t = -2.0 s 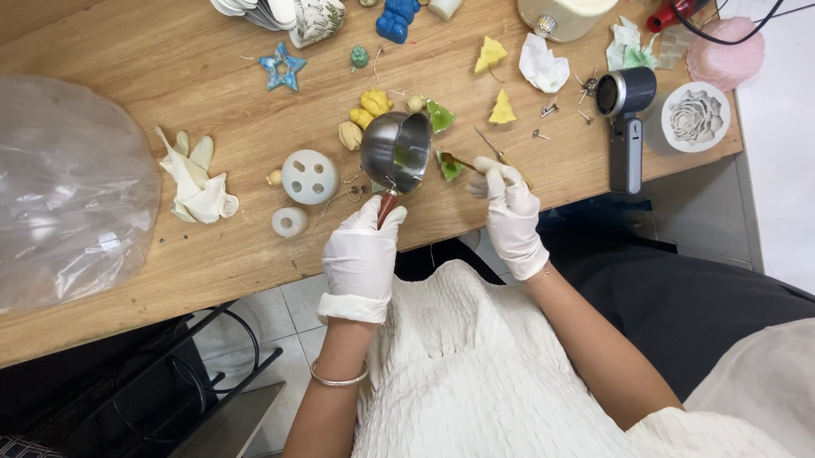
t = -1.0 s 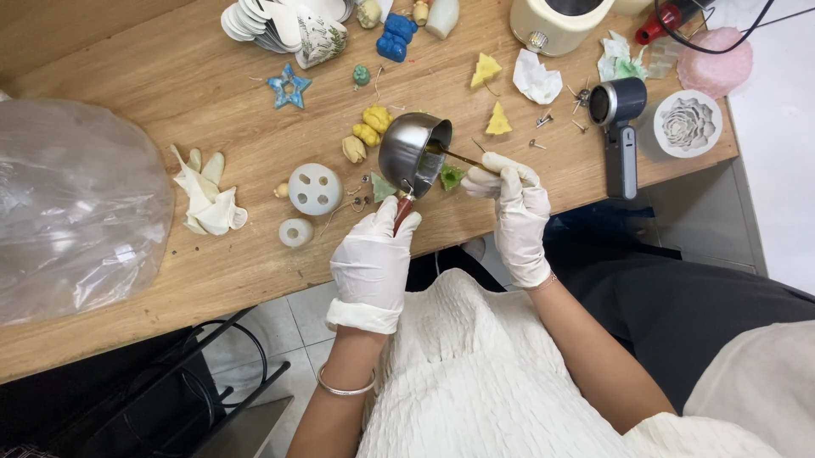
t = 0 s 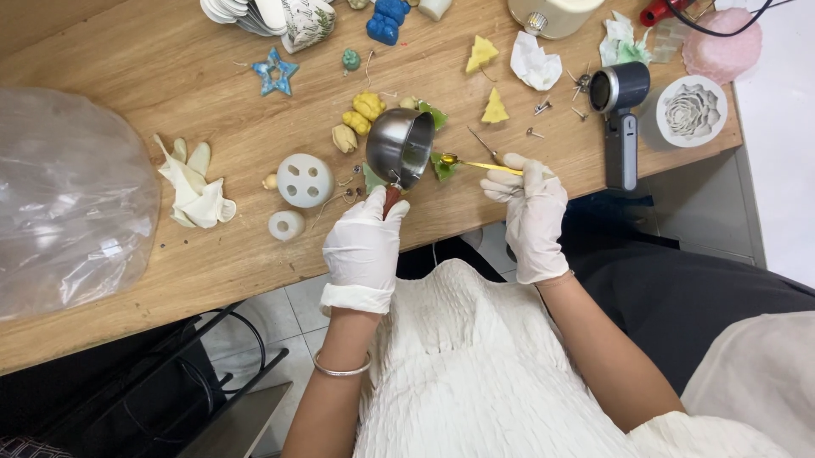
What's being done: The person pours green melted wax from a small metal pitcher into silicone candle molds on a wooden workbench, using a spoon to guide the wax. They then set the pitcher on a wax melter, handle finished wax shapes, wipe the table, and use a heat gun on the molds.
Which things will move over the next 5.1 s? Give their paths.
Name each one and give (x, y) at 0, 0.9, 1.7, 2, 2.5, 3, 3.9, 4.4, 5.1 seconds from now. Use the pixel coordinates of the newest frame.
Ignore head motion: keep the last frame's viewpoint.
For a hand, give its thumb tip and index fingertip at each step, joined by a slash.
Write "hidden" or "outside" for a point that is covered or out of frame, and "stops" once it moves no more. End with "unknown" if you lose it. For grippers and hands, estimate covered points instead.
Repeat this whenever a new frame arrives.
long gold spoon: (489, 167) (480, 166) (476, 172) (478, 172) (478, 173) (478, 177) (470, 151) (472, 150) (469, 167)
right hand: (533, 162)/(511, 159) (485, 178)/(479, 165) (483, 190)/(477, 175) (487, 187)/(480, 174) (485, 190)/(480, 177) (487, 190)/(481, 179) (513, 152)/(491, 143) (512, 150)/(488, 142) (521, 162)/(494, 159)

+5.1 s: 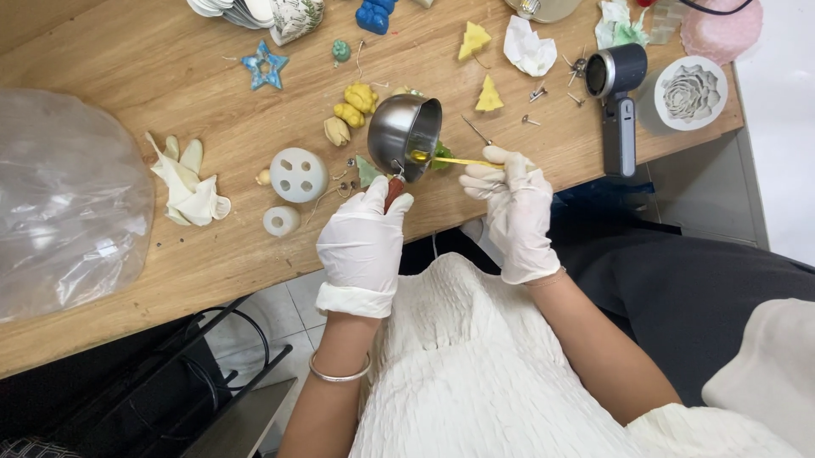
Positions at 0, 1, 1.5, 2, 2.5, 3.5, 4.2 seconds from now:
small steel pitcher with wooden handle: (404, 136) (385, 143) (386, 145) (388, 147) (383, 147) (387, 151) (401, 134)
long gold spoon: (466, 162) (488, 165) (492, 157) (466, 154) (459, 154) (458, 180) (472, 147)
left hand: (408, 198)/(391, 189) (390, 203)/(375, 193) (390, 205)/(375, 193) (393, 206)/(377, 196) (390, 206)/(375, 200) (392, 210)/(374, 198) (402, 203)/(381, 182)
right hand: (518, 155)/(491, 153) (500, 172)/(493, 162) (508, 168)/(501, 154) (466, 158)/(464, 143) (459, 165)/(459, 151) (466, 191)/(463, 178) (515, 151)/(493, 142)

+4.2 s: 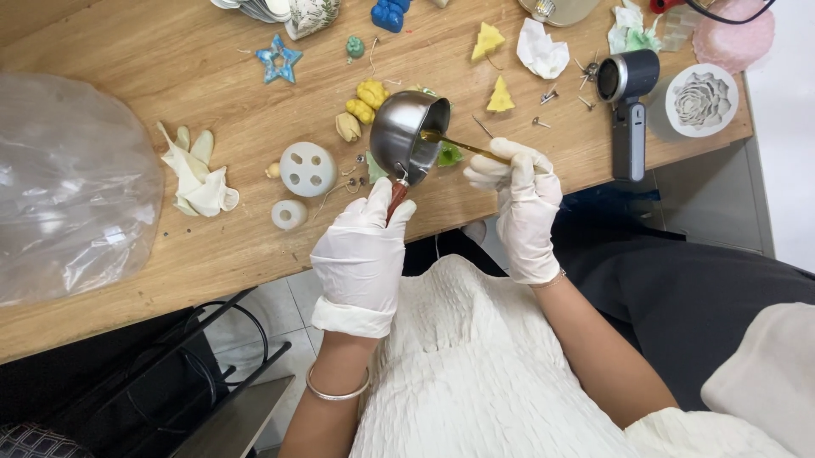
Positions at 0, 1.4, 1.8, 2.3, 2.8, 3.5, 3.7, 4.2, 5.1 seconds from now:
small steel pitcher with wooden handle: (409, 135) (401, 133) (384, 135) (373, 134) (372, 133) (362, 133) (342, 124) (338, 116) (306, 102)
long gold spoon: (479, 150) (480, 156) (504, 165) (493, 173) (490, 175) (491, 178) (498, 179) (471, 138) (504, 150)
left hand: (408, 205)/(387, 183) (400, 197)/(381, 178) (388, 200)/(369, 181) (379, 204)/(357, 182) (378, 204)/(355, 183) (369, 206)/(346, 185) (351, 203)/(326, 180) (346, 210)/(319, 177) (297, 187)/(281, 162)
right hand: (522, 155)/(500, 146) (529, 154)/(505, 149) (528, 165)/(514, 160) (500, 184)/(495, 172) (495, 193)/(492, 178) (499, 198)/(496, 182) (507, 197)/(504, 181) (543, 142)/(510, 132) (557, 159)/(537, 150)

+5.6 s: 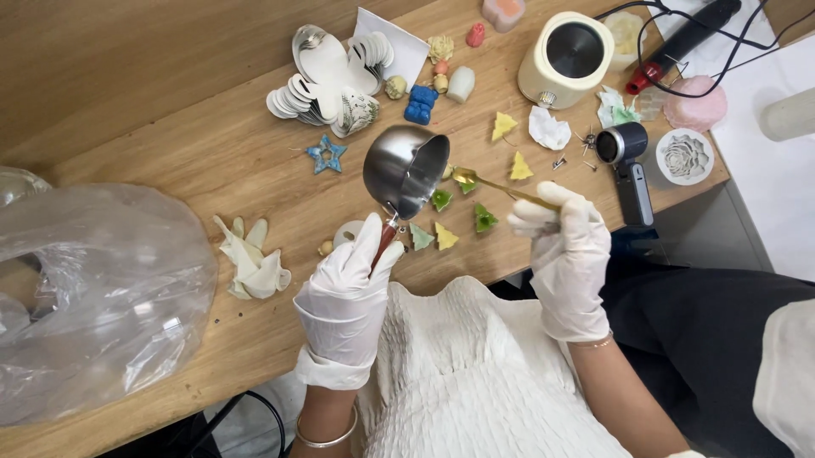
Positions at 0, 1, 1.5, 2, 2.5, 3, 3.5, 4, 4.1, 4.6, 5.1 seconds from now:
small steel pitcher with wooden handle: (406, 169) (484, 102) (496, 99) (512, 73) (510, 92) (481, 164) (442, 188) (447, 186) stops
long gold spoon: (512, 192) (532, 133) (540, 127) (562, 96) (555, 119) (518, 189) (555, 206) (549, 210) stops
left hand: (394, 248)/(374, 218) (469, 193)/(454, 165) (484, 194)/(469, 157) (491, 188)/(481, 147) (495, 189)/(482, 155) (480, 229)/(466, 204) (449, 243)/(430, 225) stops
right hand: (576, 202)/(547, 191) (582, 145)/(553, 135) (590, 137)/(560, 128) (616, 116)/(589, 102) (597, 137)/(574, 121) (554, 180)/(528, 180) (585, 203)/(568, 200) (567, 217)/(555, 208) (568, 219)/(557, 208) (568, 225)/(558, 213) (569, 229)/(561, 217)

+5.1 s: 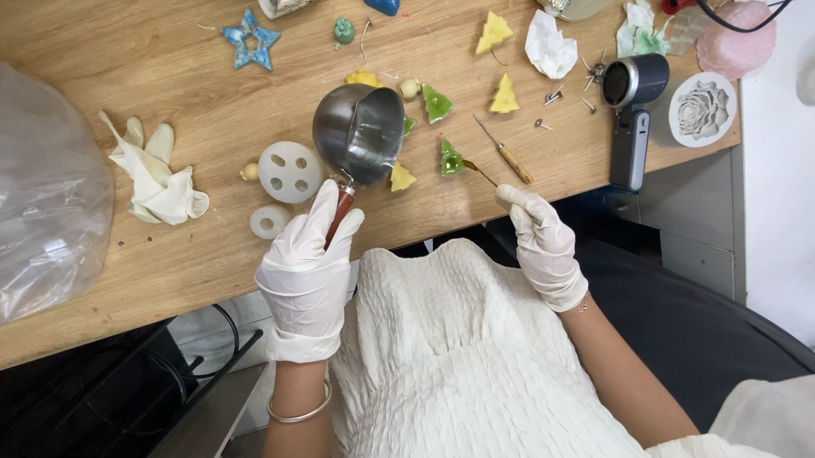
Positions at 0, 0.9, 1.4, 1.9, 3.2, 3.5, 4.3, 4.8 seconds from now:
small steel pitcher with wooden handle: (359, 132) (412, 133) (450, 127) (393, 112) (424, 95) (511, 114) (439, 161) (401, 155)
long gold spoon: (495, 184) (534, 154) (537, 143) (593, 79) (563, 123) stops
crumpled white tissue: (550, 46) (550, 46) (550, 46) (550, 46) (501, 78) (506, 95) (447, 119) (396, 128)
left hand: (356, 216)/(333, 184) (394, 219)/(367, 189) (419, 223)/(398, 188) (383, 198)/(382, 190) (420, 195)/(392, 179) (464, 236)/(454, 199) (419, 273)/(427, 258) (367, 265)/(387, 244)
right hand: (510, 208)/(505, 191) (619, 174)/(588, 165) (586, 165)/(563, 139) (665, 121)/(629, 104) (500, 93)/(541, 71) (486, 115)/(485, 106) (431, 154)/(432, 152) (400, 156)/(381, 141)

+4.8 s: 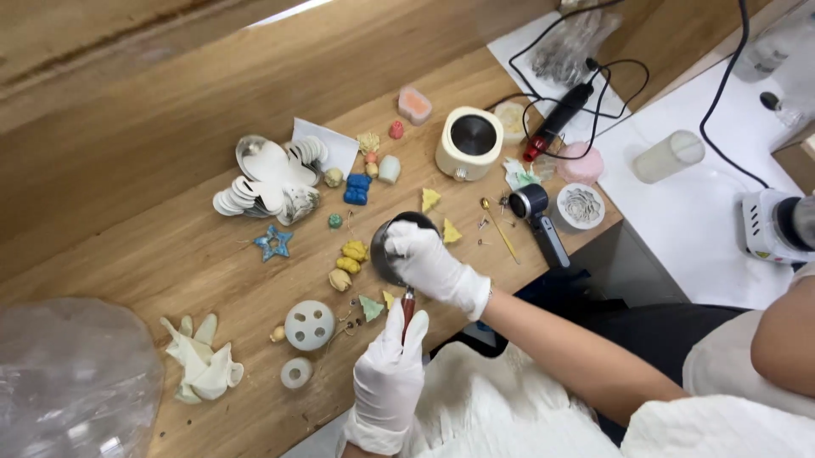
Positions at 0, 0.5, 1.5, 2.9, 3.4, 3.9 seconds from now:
small steel pitcher with wooden handle: (405, 248) (392, 231) (388, 244) (408, 273) (455, 192) (473, 116)
crumpled white tissue: (397, 237) (388, 230) (394, 253) (398, 260) (549, 193) (565, 127)
left hand: (404, 333)/(414, 308) (399, 332)/(411, 305) (376, 328)/(385, 308) (405, 359)/(415, 340) (450, 247)/(443, 261) (480, 158)/(470, 168)
right hand: (403, 256)/(390, 249) (386, 240)/(382, 234) (394, 270)/(386, 261) (394, 279)/(386, 277) (562, 194)/(550, 186) (578, 127)/(571, 117)

